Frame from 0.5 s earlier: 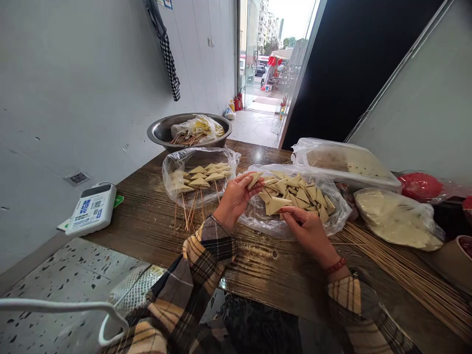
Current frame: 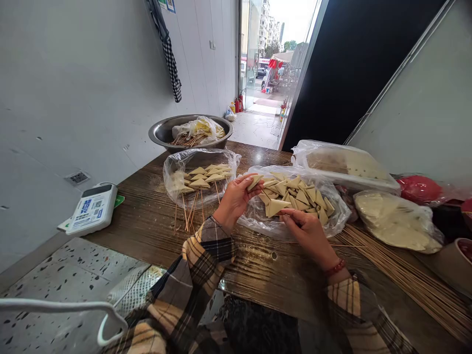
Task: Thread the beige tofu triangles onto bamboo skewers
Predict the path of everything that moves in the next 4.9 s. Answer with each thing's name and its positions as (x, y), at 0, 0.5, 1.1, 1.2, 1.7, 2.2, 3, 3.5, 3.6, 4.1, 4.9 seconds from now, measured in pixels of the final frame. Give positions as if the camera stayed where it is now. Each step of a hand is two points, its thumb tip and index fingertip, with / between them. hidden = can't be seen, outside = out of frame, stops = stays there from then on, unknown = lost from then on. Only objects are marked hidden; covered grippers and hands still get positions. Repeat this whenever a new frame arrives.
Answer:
bamboo skewer: (279, 209) (280, 210) (280, 209) (281, 208) (279, 210) (279, 209) (281, 209) (304, 195) (305, 196) (302, 196) (282, 209)
beige tofu triangle: (277, 206) (277, 207) (277, 206) (278, 205) (276, 205) (276, 206) (277, 203) (303, 189) (303, 190) (300, 190) (280, 204)
beige tofu triangle: (254, 183) (258, 183) (266, 184) (267, 183) (268, 185) (269, 188) (271, 192) (301, 178) (300, 178) (298, 179) (272, 195)
left hand: (254, 178)/(258, 176) (259, 178)/(261, 176) (267, 183)/(268, 179) (266, 182)/(267, 178) (266, 181)/(271, 181) (266, 182)/(272, 183) (268, 181)/(277, 183) (279, 204)/(283, 202) (280, 210)/(288, 209) (287, 212)/(288, 216) (256, 177)/(257, 178)
right hand: (284, 217)/(277, 213) (284, 217)/(276, 214) (284, 215)/(276, 214) (284, 215)/(277, 213) (282, 216)/(276, 214) (281, 216)/(275, 214) (283, 212)/(278, 213) (306, 201)/(298, 201) (306, 200)/(299, 201) (303, 200)/(296, 202) (286, 215)/(280, 215)

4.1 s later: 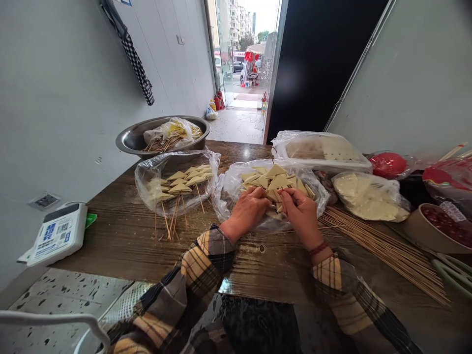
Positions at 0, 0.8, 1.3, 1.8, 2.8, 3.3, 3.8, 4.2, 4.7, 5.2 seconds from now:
bamboo skewer: (281, 189) (262, 204) (260, 206) stops
beige tofu triangle: (279, 183) (259, 200) (257, 202) (257, 203) (258, 202) (256, 202) stops
beige tofu triangle: (276, 172) (250, 192) stops
beige tofu triangle: hidden (234, 178) (233, 179) (233, 180) (239, 180) (238, 181) (239, 181) (239, 181) stops
left hand: (270, 206)/(272, 209) (234, 176)/(235, 176) (233, 178)/(234, 177) (233, 178)/(234, 177) (240, 179)/(242, 178) (235, 175)/(242, 176) (238, 176)/(244, 176) (241, 177)/(247, 177) stops
right hand: (282, 193)/(277, 195) (268, 209)/(263, 210) (266, 211)/(261, 210) (266, 212)/(261, 210) (266, 211)/(261, 210) (265, 211)/(260, 211) stops

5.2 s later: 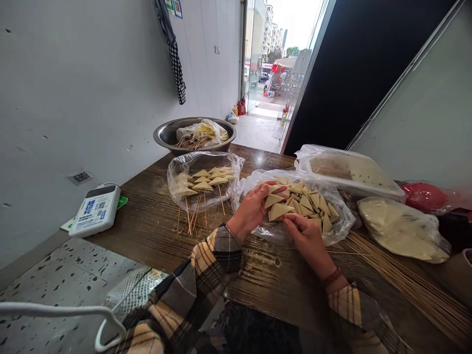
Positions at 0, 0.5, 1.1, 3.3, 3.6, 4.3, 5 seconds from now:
bamboo skewer: (282, 215) (283, 215) (277, 212) (219, 194) stops
beige tofu triangle: (280, 210) (280, 210) (271, 203) (218, 184) (218, 180) stops
beige tofu triangle: (273, 201) (273, 200) (264, 193) (216, 178) (216, 173) stops
beige tofu triangle: (271, 189) (269, 188) (257, 183) (215, 172) (215, 168) stops
right hand: (285, 220)/(278, 222) (285, 219)/(279, 223) (283, 222)/(276, 220) (228, 182)/(228, 189) (258, 187)/(258, 185) (321, 261)/(312, 252) (322, 250)/(325, 254)

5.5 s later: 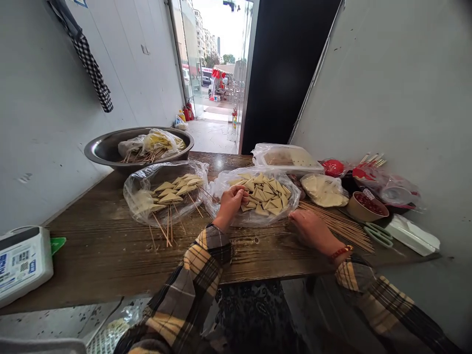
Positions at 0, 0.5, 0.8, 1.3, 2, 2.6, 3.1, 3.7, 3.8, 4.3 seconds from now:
bamboo skewer: (294, 214) (277, 186) (266, 185) (270, 185) (271, 184) (273, 182) (271, 184) (256, 195) (255, 195) (254, 197)
beige tofu triangle: hidden hidden hidden hidden hidden hidden (247, 185) (239, 183) stops
left hand: (244, 190)/(246, 190) (251, 202)/(248, 204) (252, 203)/(249, 205) (246, 199)/(249, 196) (249, 203)/(250, 200) (257, 197)/(252, 199) (251, 188)/(249, 190) (240, 183)/(239, 181) (240, 183)/(239, 180) (236, 183)/(236, 182)
right hand: (292, 219)/(291, 222) (277, 187)/(273, 190) (267, 185)/(264, 189) (271, 186)/(267, 188) (273, 186)/(268, 187) (274, 185)/(270, 186) (272, 187)/(267, 188) (260, 200)/(254, 200) (260, 201)/(253, 198) (259, 204)/(251, 200)

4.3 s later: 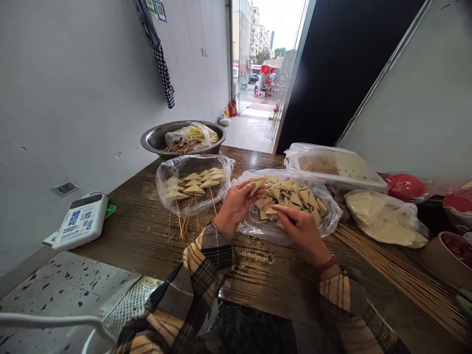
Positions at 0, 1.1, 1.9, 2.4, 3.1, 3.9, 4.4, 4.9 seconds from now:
beige tofu triangle: (257, 185) (258, 187) (263, 188) (267, 191) (268, 193) (265, 193) stops
left hand: (256, 185)/(257, 184) (258, 186)/(260, 185) (265, 189)/(266, 188) (268, 191)/(269, 192) (266, 186)/(271, 189) (268, 188)/(272, 185) (261, 185)/(259, 186) (261, 186)/(256, 188)

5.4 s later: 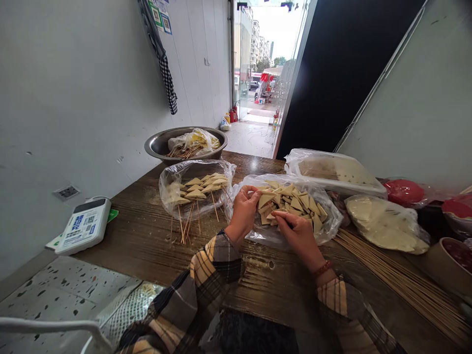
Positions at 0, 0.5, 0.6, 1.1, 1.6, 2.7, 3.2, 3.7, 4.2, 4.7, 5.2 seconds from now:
bamboo skewer: (274, 211) (274, 212) (274, 212) (278, 211) (280, 212) (296, 200) (294, 202) (292, 202) (292, 203) (287, 205) (280, 211)
beige tofu triangle: (265, 200) (265, 199) (265, 199) (270, 202) (275, 205) (295, 195) (291, 197) (290, 197) (290, 198) (284, 201) (277, 207)
beige tofu triangle: hidden hidden hidden hidden hidden hidden hidden hidden (270, 201) (265, 191) (257, 188)
left hand: (263, 190)/(257, 192) (263, 190)/(257, 193) (264, 190)/(257, 193) (270, 196)/(264, 197) (274, 195)/(279, 197) (277, 206)/(278, 205) (278, 219)/(281, 214) (278, 220)/(282, 219) (272, 201)/(272, 204) (269, 194)/(266, 194) (258, 188)/(255, 187)
right hand: (277, 218)/(270, 215) (277, 217)/(270, 215) (277, 217)/(270, 215) (278, 216)/(272, 215) (277, 215)/(273, 217) (299, 205)/(292, 202) (296, 206)/(289, 203) (295, 207)/(288, 203) (295, 207)/(289, 204) (290, 210)/(284, 207) (284, 216)/(278, 213)

